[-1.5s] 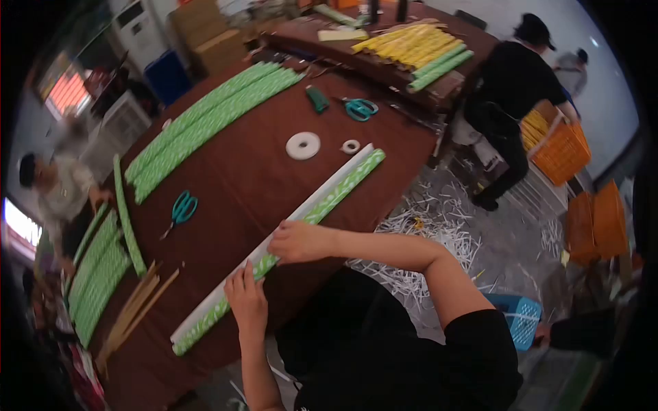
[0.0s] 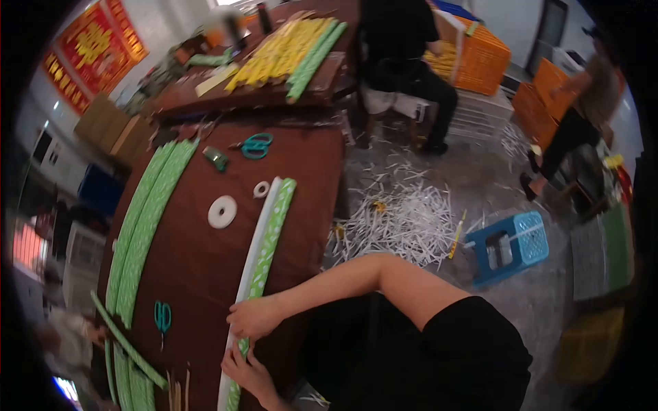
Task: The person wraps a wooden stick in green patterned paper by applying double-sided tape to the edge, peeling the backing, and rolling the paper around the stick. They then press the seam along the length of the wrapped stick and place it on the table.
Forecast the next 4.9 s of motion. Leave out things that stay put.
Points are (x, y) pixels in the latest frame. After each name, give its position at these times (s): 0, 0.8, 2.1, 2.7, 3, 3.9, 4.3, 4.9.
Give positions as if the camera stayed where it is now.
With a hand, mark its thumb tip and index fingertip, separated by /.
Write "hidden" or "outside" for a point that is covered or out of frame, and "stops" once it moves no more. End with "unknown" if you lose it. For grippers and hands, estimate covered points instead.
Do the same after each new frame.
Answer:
green patterned paper roll: (250, 296) (238, 344) (239, 351) (231, 367) (231, 363) (248, 319) (244, 333) (235, 363)
left hand: (249, 352)/(235, 342) (250, 350)/(229, 342) (251, 347)/(231, 340) (247, 354)/(231, 354) (248, 354)/(230, 353) (246, 375)/(229, 372) (247, 375)/(230, 373) (242, 376)/(220, 375)
right hand: (254, 345)/(245, 333) outside outside (223, 402)/(223, 410) (224, 397)/(223, 400) (226, 407)/(226, 409) outside outside

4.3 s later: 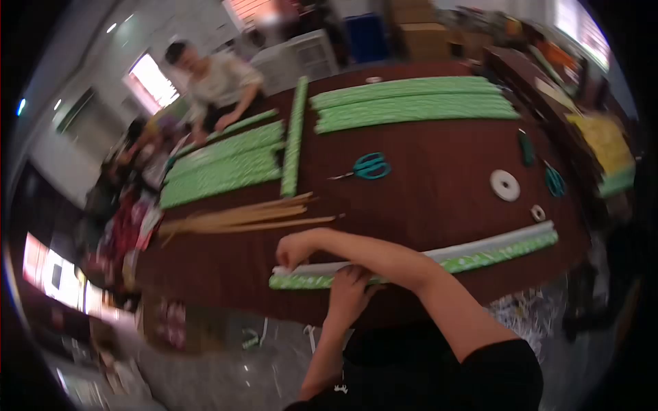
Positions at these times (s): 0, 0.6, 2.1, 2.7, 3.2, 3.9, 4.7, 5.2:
green patterned paper roll: (424, 266) (394, 268) (398, 275) (398, 274) (394, 276) stops
left hand: (379, 287)/(375, 271) (380, 284)/(366, 262) (275, 272)/(263, 255) (273, 276)/(262, 261) (272, 277)/(261, 259) (273, 277)/(260, 260) (260, 271)/(252, 255) (267, 270)/(261, 255)
right hand: (291, 273)/(287, 269) (287, 268)/(278, 262) (281, 269)/(278, 266) (279, 271)/(278, 268) (279, 271)/(281, 269) (276, 272)/(279, 270) (272, 260)/(275, 258) (272, 260)/(275, 258)

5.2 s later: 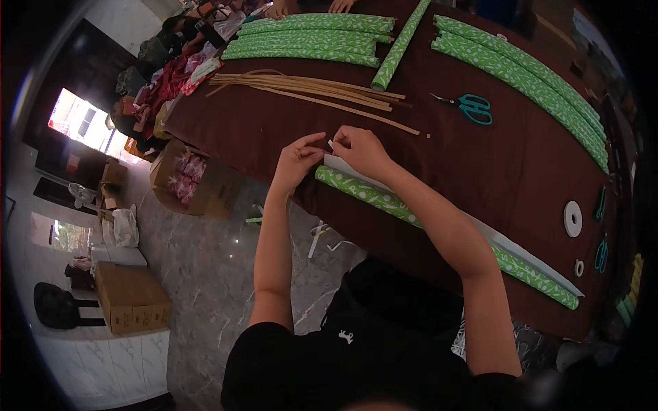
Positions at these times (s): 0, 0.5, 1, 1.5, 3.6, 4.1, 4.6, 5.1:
green patterned paper roll: (450, 227) (449, 227) (450, 227) (451, 227) hidden hidden (494, 248) (491, 248)

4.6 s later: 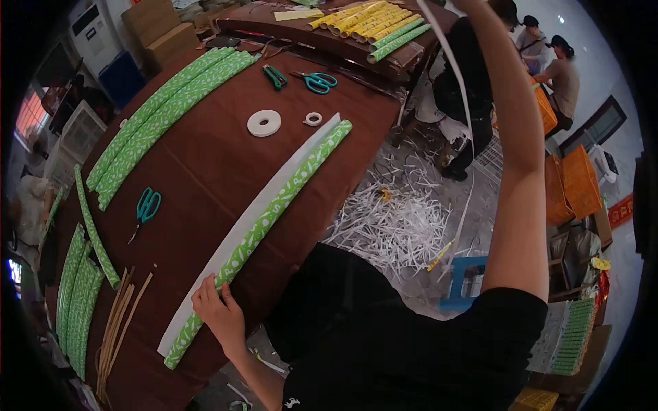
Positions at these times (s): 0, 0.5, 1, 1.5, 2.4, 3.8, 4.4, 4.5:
green patterned paper roll: (254, 231) (254, 231) (256, 229) (244, 244) (238, 255) (260, 226) stops
right hand: outside (360, 107)/(358, 98) (338, 118)/(337, 115) (339, 116)/(338, 112) (335, 118)/(335, 113) (345, 110)/(337, 114) (341, 115)/(338, 117) (340, 116)/(338, 117)

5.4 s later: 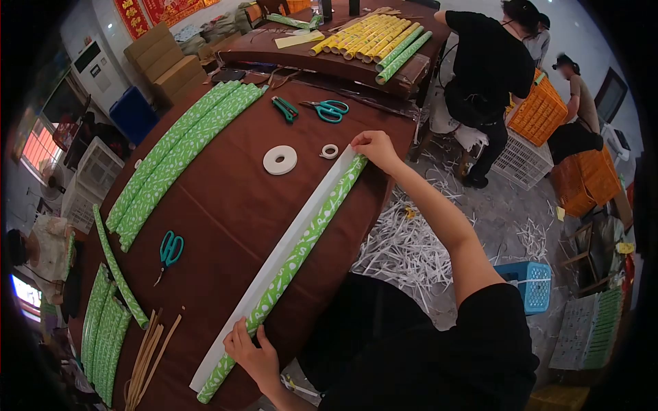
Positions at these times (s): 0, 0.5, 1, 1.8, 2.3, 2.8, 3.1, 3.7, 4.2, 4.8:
green patterned paper roll: (285, 267) (279, 276) (279, 275) (287, 268) (292, 264) (284, 269) (280, 274) (255, 309) (255, 310) (252, 314)
large white tape roll: (280, 159) (280, 159) (274, 161) (354, 98) (354, 100) (360, 101) stops
small white tape roll: (330, 151) (328, 151) hidden hidden hidden (359, 97) (359, 97) hidden hidden hidden
right hand: (356, 148)/(354, 145) (332, 147)/(336, 142) (277, 168)/(279, 160) (349, 99)/(356, 96) (353, 96)/(357, 97) (356, 117)/(357, 115) (375, 116)/(374, 112) (300, 274)/(280, 263) (298, 266)/(279, 259) (266, 268)/(251, 259)

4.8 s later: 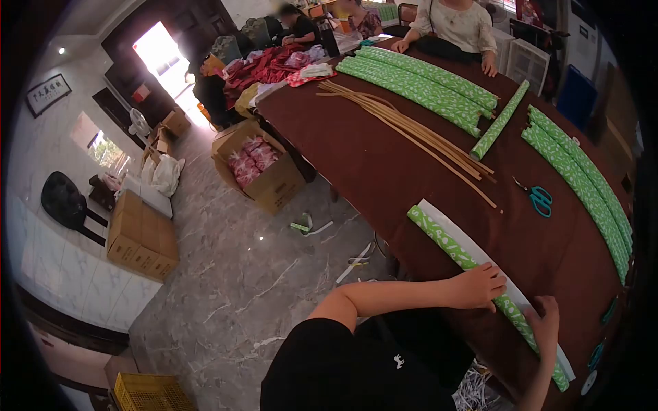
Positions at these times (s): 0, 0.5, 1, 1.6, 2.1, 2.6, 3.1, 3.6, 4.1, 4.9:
right hand: (531, 312)/(540, 298) (528, 314)/(534, 317) (527, 317)/(533, 319) (527, 314)/(531, 316) (523, 321)/(522, 315) (527, 316)/(525, 314) (528, 314)/(528, 311) (528, 313)/(526, 310) (529, 310)/(530, 305) (480, 194)/(486, 190)

